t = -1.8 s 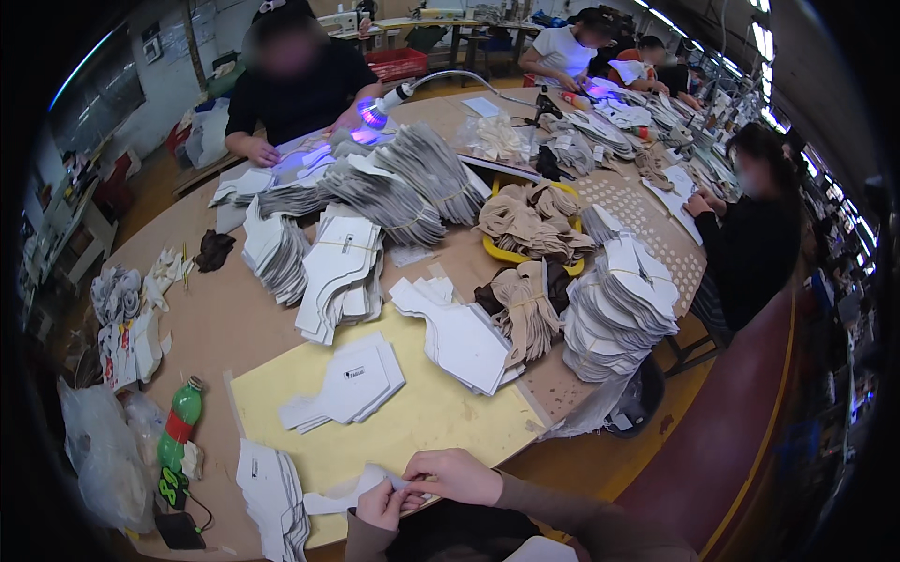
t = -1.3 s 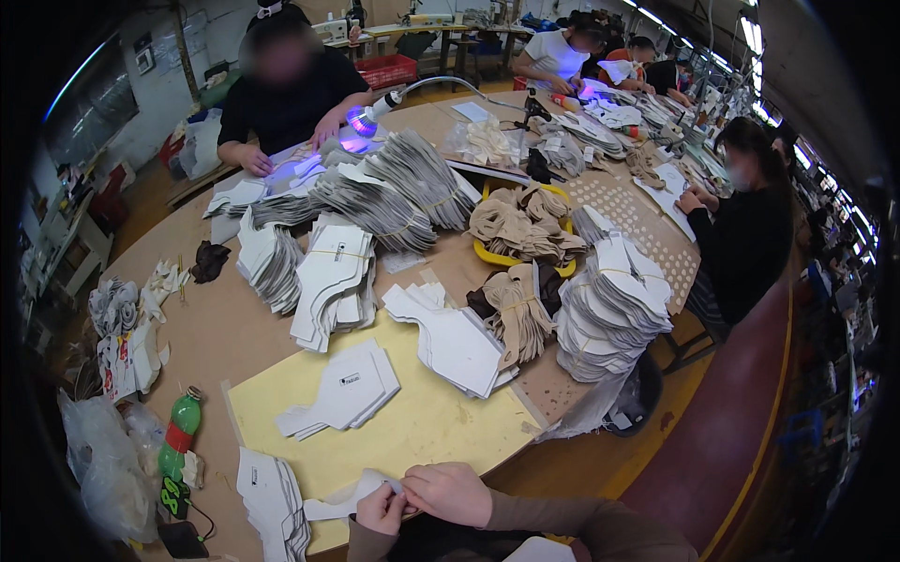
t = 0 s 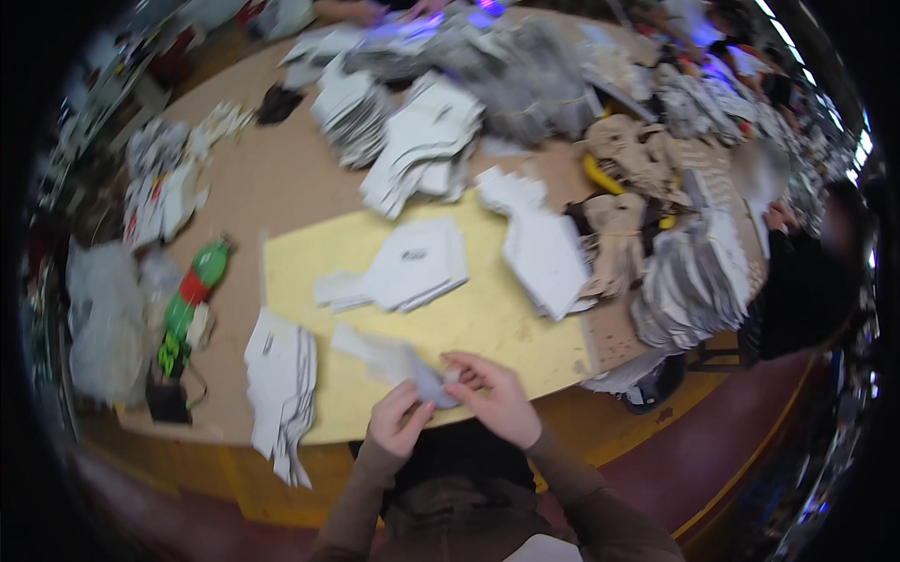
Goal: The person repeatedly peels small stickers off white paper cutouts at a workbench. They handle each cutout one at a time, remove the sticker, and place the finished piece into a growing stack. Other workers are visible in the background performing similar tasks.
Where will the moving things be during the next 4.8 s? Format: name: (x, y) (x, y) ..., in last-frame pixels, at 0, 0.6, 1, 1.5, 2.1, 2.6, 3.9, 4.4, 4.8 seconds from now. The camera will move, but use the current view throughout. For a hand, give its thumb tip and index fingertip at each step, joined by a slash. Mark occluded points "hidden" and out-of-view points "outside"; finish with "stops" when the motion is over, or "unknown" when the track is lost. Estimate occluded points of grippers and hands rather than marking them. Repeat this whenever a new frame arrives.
white cutout with rectangular slot: (408, 370) (421, 449) (419, 490) (455, 419) (445, 389) stops
small white FAGUO sticker: (450, 375) (443, 400) (443, 364) stops
left hand: (430, 408)/(429, 404) (400, 489)/(401, 484) (408, 486)/(406, 472) (444, 422)/(438, 416) (431, 387)/(414, 370) (431, 385)/(412, 366) (432, 385)/(413, 365) (434, 386)/(423, 378) (435, 383)/(424, 376)
right hand: (449, 383)/(445, 371) (464, 376)/(458, 375) (474, 371)/(474, 351) (485, 393)/(486, 394) (477, 369)/(488, 363) stops

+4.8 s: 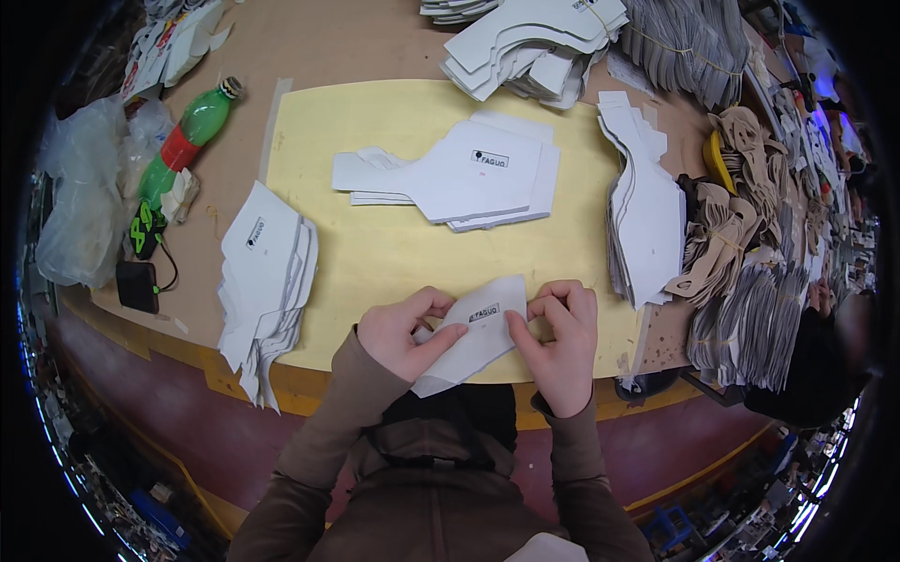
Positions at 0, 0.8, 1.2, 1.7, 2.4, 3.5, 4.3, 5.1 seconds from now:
left hand: (461, 329)/(448, 312) (459, 327)/(443, 309) (460, 327)/(444, 308) (463, 326)/(446, 308) (460, 328)/(441, 307) (458, 327)/(438, 288) (454, 327)/(448, 314) (446, 346)/(460, 318)
right hand: (513, 319)/(532, 319) (514, 318)/(533, 320) (514, 317)/(532, 318) (510, 318)/(507, 299) (507, 320)/(506, 302) (508, 317)/(507, 299) (508, 329)/(489, 307) (503, 324)/(496, 298)

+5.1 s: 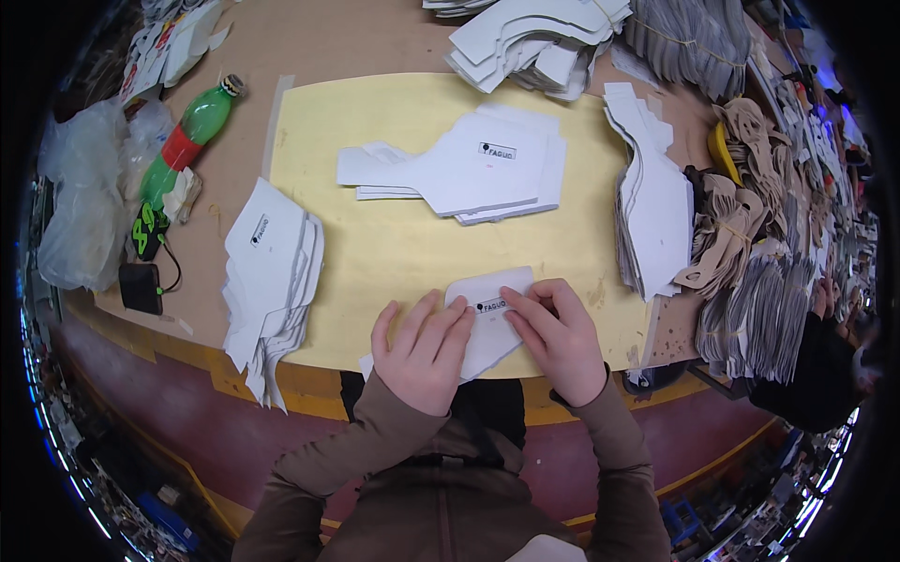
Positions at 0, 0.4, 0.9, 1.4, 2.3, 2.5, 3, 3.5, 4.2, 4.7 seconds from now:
white cutout with rectangular slot: (481, 327) (481, 324) (480, 323) (476, 329) (478, 330) (477, 330) (476, 332) (479, 333) (484, 325) (480, 364)
small white FAGUO sticker: (491, 305) (491, 304) (492, 303) (491, 308) (488, 308) (488, 308) (491, 306) (490, 307) (492, 303) (505, 347)
left hand: (455, 341)/(468, 312) (462, 362)/(484, 312) (453, 363)/(481, 319) (450, 337)/(442, 301) (459, 325)/(444, 325) (459, 326)/(443, 327) (468, 332)/(441, 333) (469, 330)/(442, 312) (471, 321)/(453, 280) (484, 331)/(486, 295)
right hand: (512, 319)/(505, 292) (513, 308)/(509, 295) (509, 309)/(508, 295) (505, 318)/(502, 295) (503, 320)/(496, 294) (504, 320)/(495, 297) (515, 329)/(490, 311) (508, 322)/(494, 302) (504, 312)/(512, 270) (519, 349)/(508, 329)

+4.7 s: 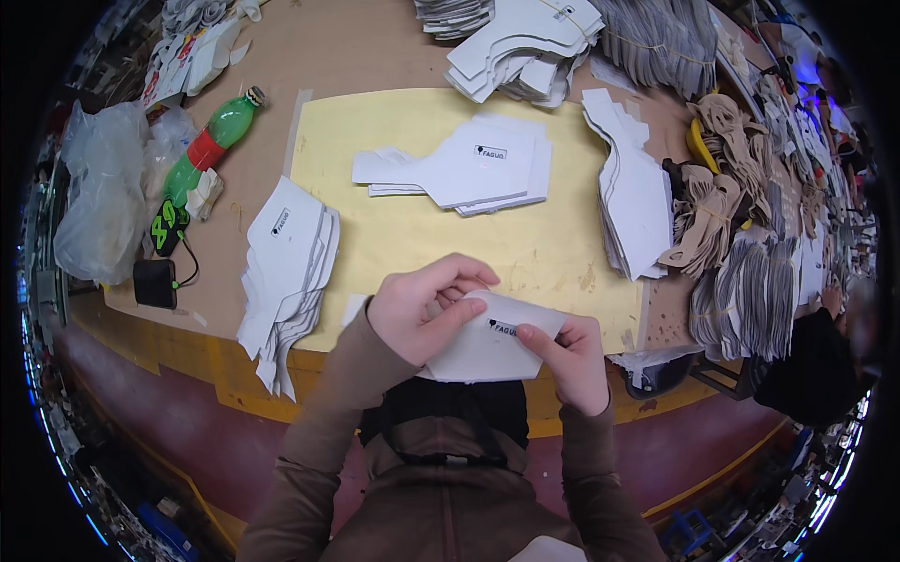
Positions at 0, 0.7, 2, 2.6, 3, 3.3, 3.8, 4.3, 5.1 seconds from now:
white cutout with rectangular slot: (481, 344) (482, 347) (486, 352) (497, 335) (476, 315) (466, 309) (472, 299) (472, 299) (474, 335)
small white FAGUO sticker: (503, 327) (510, 331) (504, 336) (500, 317) hidden hidden hidden hidden (517, 307)
left hand: (483, 310)/(484, 278) (480, 339)/(495, 270) (482, 347)/(486, 321) (486, 301)/(494, 276) (487, 340)/(486, 322) (467, 329)/(478, 318) (488, 334)/(490, 325) (490, 334)/(490, 326) (465, 362)/(472, 334)
right hand: (517, 330)/(506, 315) (537, 324)/(514, 318) (562, 315)/(524, 320) (530, 319)/(518, 297) (496, 342)/(490, 307) (486, 347)/(488, 309) (509, 333)/(509, 315) (511, 323)/(514, 314) (524, 305)/(519, 295)

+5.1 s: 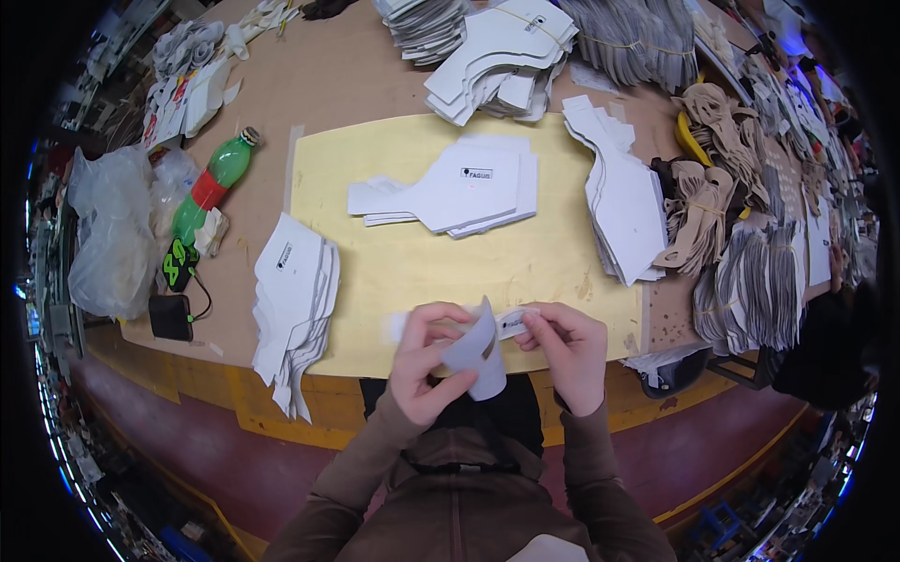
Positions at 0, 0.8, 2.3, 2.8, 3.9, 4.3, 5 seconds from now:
white cutout with rectangular slot: (475, 351) (493, 351) (488, 338) stops
small white FAGUO sticker: (515, 322) (493, 299) stops
left hand: (468, 378)/(473, 350) (483, 347)/(477, 311) (473, 335)/(460, 300) (474, 330)/(465, 311) (476, 326)/(466, 308) (480, 320)/(467, 307) (481, 321)/(467, 306)
right hand: (523, 318)/(518, 308) (542, 328)/(534, 326) (528, 316)/(545, 316) (531, 316)/(546, 317) (529, 313)/(546, 319) (532, 315)/(542, 309) (521, 319)/(525, 310)

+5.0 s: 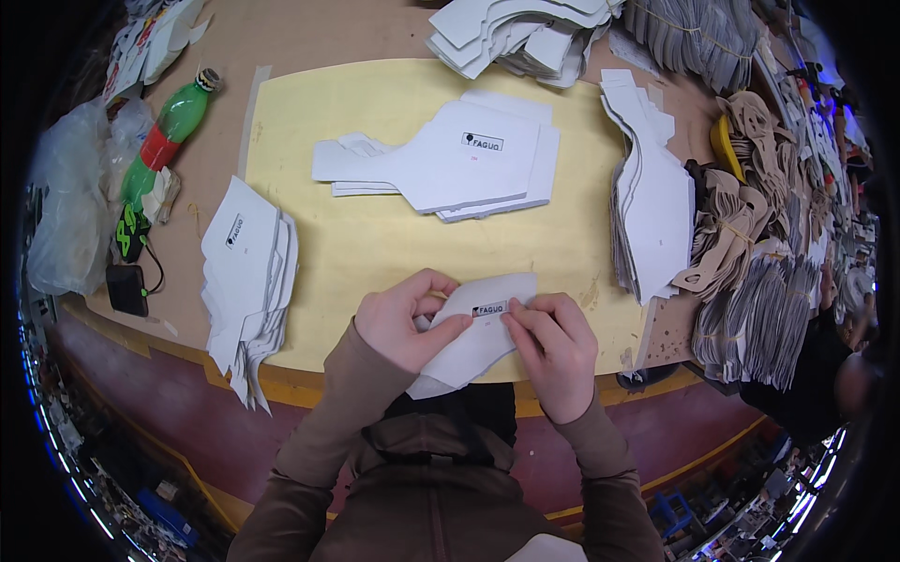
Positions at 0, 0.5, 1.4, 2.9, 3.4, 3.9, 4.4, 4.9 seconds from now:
left hand: (466, 319)/(451, 296) (462, 321)/(449, 297) (463, 320)/(447, 299) (464, 318)/(447, 287) (456, 322)/(445, 283) (441, 349)/(455, 324) (452, 349)/(464, 325) (454, 354)/(482, 311)
right hand: (511, 317)/(518, 309) (510, 322)/(512, 311) (512, 333)/(499, 316) (510, 337)/(498, 315) (512, 343)/(495, 318) (508, 344)/(493, 319) (512, 334)/(497, 298) (516, 326)/(510, 289)

